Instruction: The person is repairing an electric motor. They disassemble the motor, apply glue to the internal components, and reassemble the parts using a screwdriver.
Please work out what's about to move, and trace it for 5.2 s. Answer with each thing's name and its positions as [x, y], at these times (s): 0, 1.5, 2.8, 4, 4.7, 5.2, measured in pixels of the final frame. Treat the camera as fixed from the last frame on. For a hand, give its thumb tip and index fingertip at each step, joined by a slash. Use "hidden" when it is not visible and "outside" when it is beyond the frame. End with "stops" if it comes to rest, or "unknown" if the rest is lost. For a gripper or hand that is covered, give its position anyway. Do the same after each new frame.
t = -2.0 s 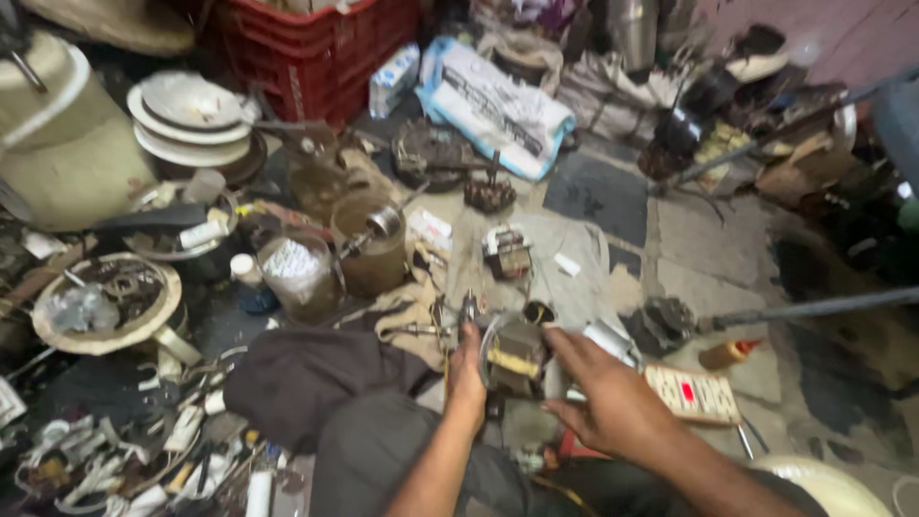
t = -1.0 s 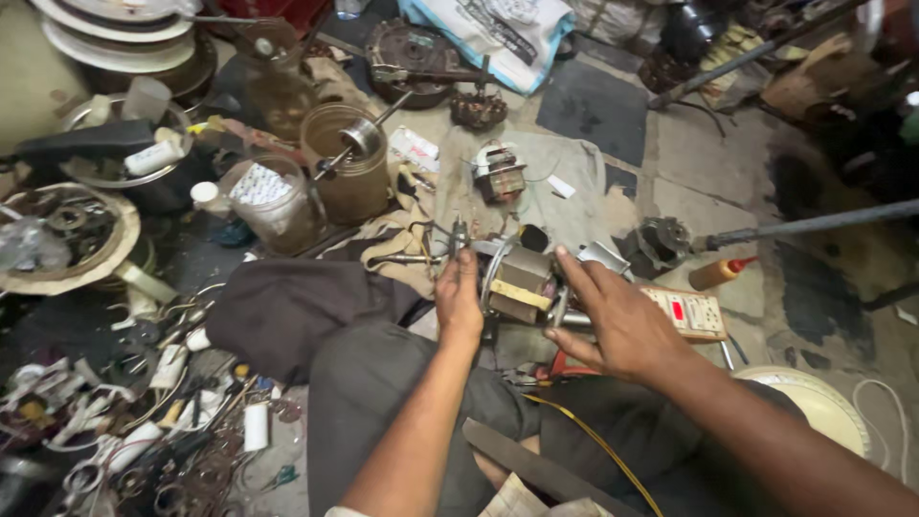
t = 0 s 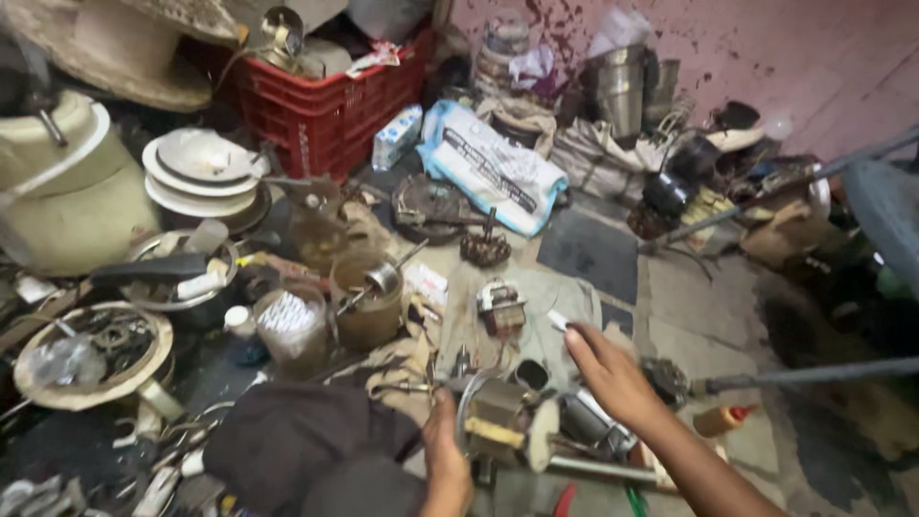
electric motor core with yellow tape and white fan: [498, 419] [439, 395] [505, 445] [513, 441] stops
left hand: [440, 394]/[465, 389] [402, 392]/[429, 366] [447, 401]/[465, 388] [458, 399]/[474, 396] stops
right hand: [570, 341]/[566, 342] [463, 488]/[460, 449] outside/[558, 425] [558, 481]/[577, 420] [579, 435]/[596, 396] [554, 472]/[568, 412]

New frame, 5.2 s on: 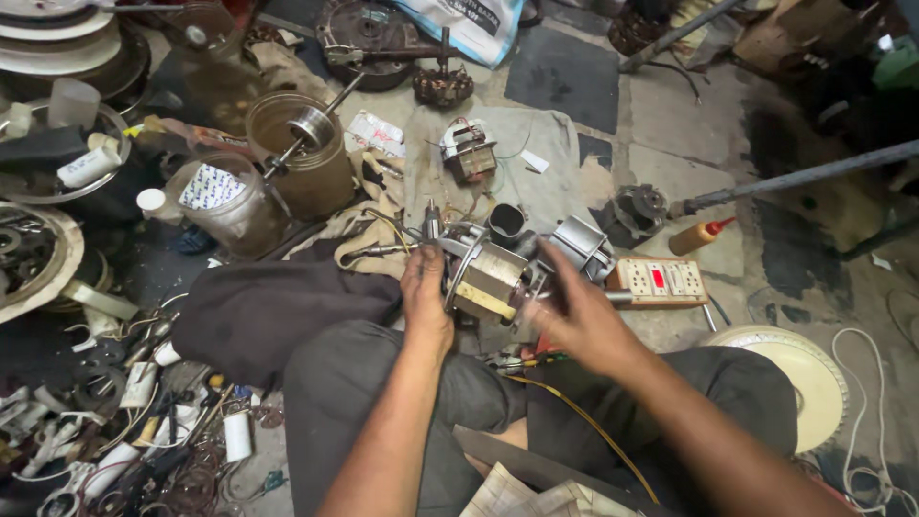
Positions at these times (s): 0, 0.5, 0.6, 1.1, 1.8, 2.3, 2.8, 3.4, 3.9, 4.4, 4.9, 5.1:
electric motor core with yellow tape and white fan: [488, 281] [491, 282] [487, 282] [432, 260] [442, 256] [454, 259] [443, 255] [449, 254] [427, 259] [431, 264] [445, 255] [440, 246]
silver cylindrical motor housing: [580, 247] [580, 247] [580, 247] [576, 254] [597, 237] [622, 247] [624, 263] [578, 228] [581, 244] stops
amber glue bottle with red nozzle: [696, 237] [696, 237] [696, 237] [696, 237] [696, 237] [696, 237] [696, 237] [696, 237] [696, 237] [699, 241] [757, 177] [639, 220]
left hand: [427, 248]/[444, 243] [432, 250]/[448, 247] [427, 250]/[443, 245] [377, 257]/[423, 239] [381, 250]/[419, 243] [390, 245]/[406, 235] [380, 246]/[409, 235] [387, 242]/[413, 236] [373, 261]/[412, 246] [376, 253]/[420, 248] [384, 249]/[399, 252] [377, 245]/[397, 237]
right hand: [534, 305]/[547, 247] [541, 294]/[537, 260] [565, 261]/[513, 290] [596, 282]/[625, 264] [615, 251]/[642, 241] [656, 262]/[629, 256] [644, 259]/[615, 249] [595, 243]/[591, 251] [687, 241]/[734, 240] [676, 248]/[700, 252] [733, 197]/[736, 192] [631, 249]/[630, 238]

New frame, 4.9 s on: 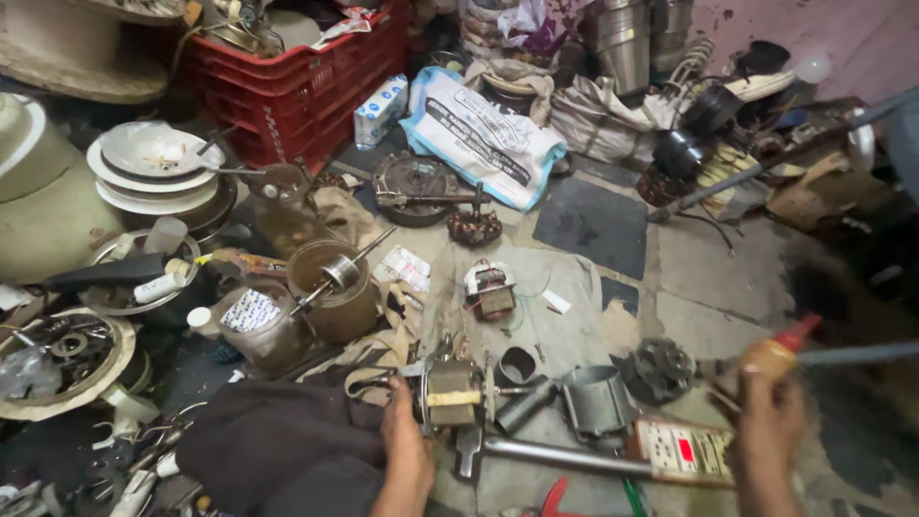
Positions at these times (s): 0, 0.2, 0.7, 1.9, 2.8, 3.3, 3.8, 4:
electric motor core with yellow tape and white fan: [452, 392] [448, 383] [447, 381] [450, 382] [456, 396] [473, 411] [462, 411] [457, 387]
amber glue bottle with red nozzle: [771, 358] [640, 390] [545, 435] [546, 429] [559, 340] stops
right hand: [753, 369]/[760, 363] [638, 416]/[640, 401] [538, 450]/[568, 419] [541, 444]/[561, 419] [557, 322]/[592, 292] [460, 253]/[475, 240] [529, 175]/[611, 97] [536, 243]/[589, 147]

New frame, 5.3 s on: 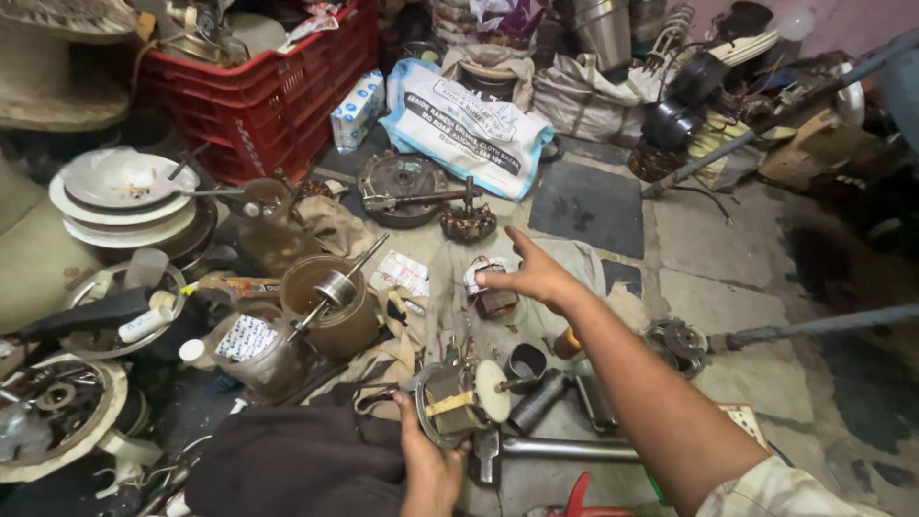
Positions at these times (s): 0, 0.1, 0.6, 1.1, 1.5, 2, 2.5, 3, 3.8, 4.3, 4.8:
electric motor core with yellow tape and white fan: [452, 399] [456, 396] [463, 401] [461, 390] [456, 395] [469, 395] [473, 403] [468, 402] [463, 400] [451, 403] [476, 394]
silver cylindrical motor housing: [596, 404] [596, 404] [596, 404] [609, 381] [631, 388] [689, 462] [532, 430] [514, 434] [511, 434] [495, 416] [521, 416]
left hand: [395, 396]/[436, 383] [399, 396]/[439, 382] [406, 394]/[454, 382] [402, 388]/[445, 375] [400, 393]/[441, 377] [402, 390]/[427, 377] [415, 389]/[438, 377] [414, 386]/[444, 380] [416, 384]/[449, 381] [414, 388]/[448, 373] [438, 377]/[464, 371]
right hand: [480, 279]/[507, 223] [492, 254]/[507, 228] [604, 293]/[642, 245] [586, 401]/[646, 352] [631, 385]/[680, 363] [746, 436]/[695, 406] [529, 399]/[554, 342] [521, 405]/[549, 350] [504, 410]/[538, 344] [552, 439]/[582, 348] [557, 435]/[563, 402]

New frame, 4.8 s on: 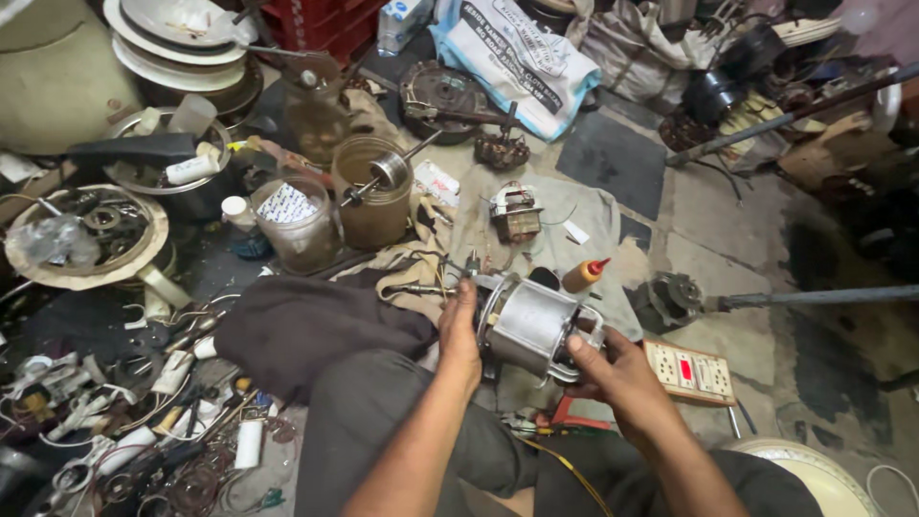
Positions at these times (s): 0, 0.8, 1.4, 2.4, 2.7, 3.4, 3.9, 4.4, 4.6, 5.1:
electric motor core with yellow tape and white fan: [491, 309] [492, 311] [489, 312] [492, 314] [490, 314] [475, 312] [439, 307] [432, 291] [452, 285] [573, 239]
silver cylindrical motor housing: [537, 327] [537, 340] [535, 343] [529, 341] [524, 336] [513, 331] [444, 310] [464, 302] [495, 299] [565, 289]
short wide dark metal pipe ring: [543, 279] [543, 279] [543, 279] [543, 279] [543, 279] [543, 279] [543, 279] [541, 293] [575, 298] hidden
left hand: [461, 285]/[481, 289] [467, 281]/[495, 290] [465, 286]/[494, 291] [480, 290]/[514, 302] [480, 290]/[513, 303] [454, 289]/[490, 291] [401, 291]/[442, 273] [410, 283]/[447, 268] [427, 271]/[440, 266] [596, 255]/[559, 217]
right hand: [569, 346]/[572, 326] [559, 397]/[575, 338] [555, 408]/[587, 325] [565, 413]/[537, 345] [570, 411]/[533, 348] [565, 386]/[558, 314] [535, 329]/[571, 282] [526, 324]/[548, 269] [594, 298]/[587, 286] [568, 324]/[570, 292]

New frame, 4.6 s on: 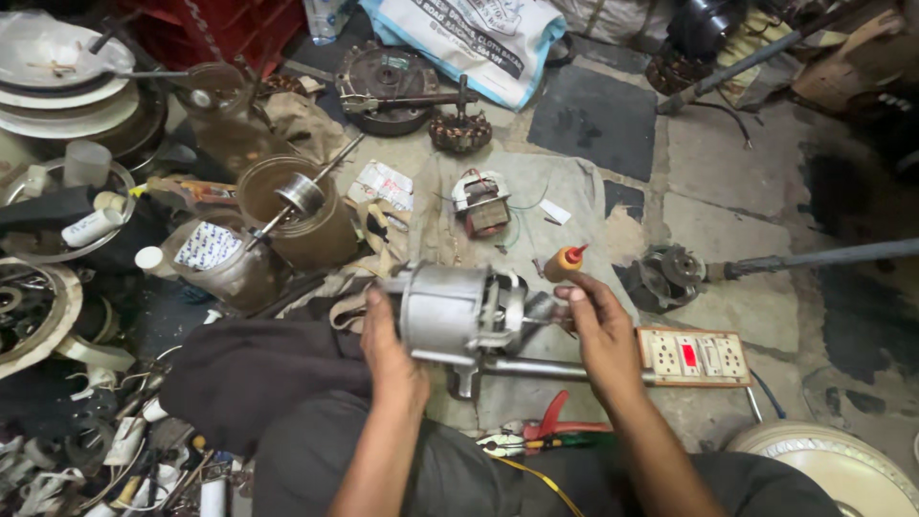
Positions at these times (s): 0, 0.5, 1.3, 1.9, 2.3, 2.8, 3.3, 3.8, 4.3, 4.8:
electric motor core with yellow tape and white fan: [405, 306] [529, 239] [531, 266] [523, 269] [521, 268] [526, 267] [532, 271] stops
silver cylindrical motor housing: [457, 313] [535, 290] [542, 303] [537, 302] [534, 302] [522, 303] [512, 301] stops
left hand: [371, 297]/[393, 283] [558, 254]/[510, 214] [554, 289]/[512, 242] [550, 293]/[511, 248] [550, 289]/[509, 249] [506, 335]/[454, 261] [545, 322]/[494, 257] stops
right hand: [572, 294]/[566, 276] [550, 323]/[552, 282] [514, 329]/[539, 281] [510, 329]/[527, 289] [509, 327]/[525, 294] [546, 320]/[558, 278] [556, 285]/[536, 229] [567, 286]/[520, 246] [568, 290]/[523, 240] [571, 292]/[522, 236]

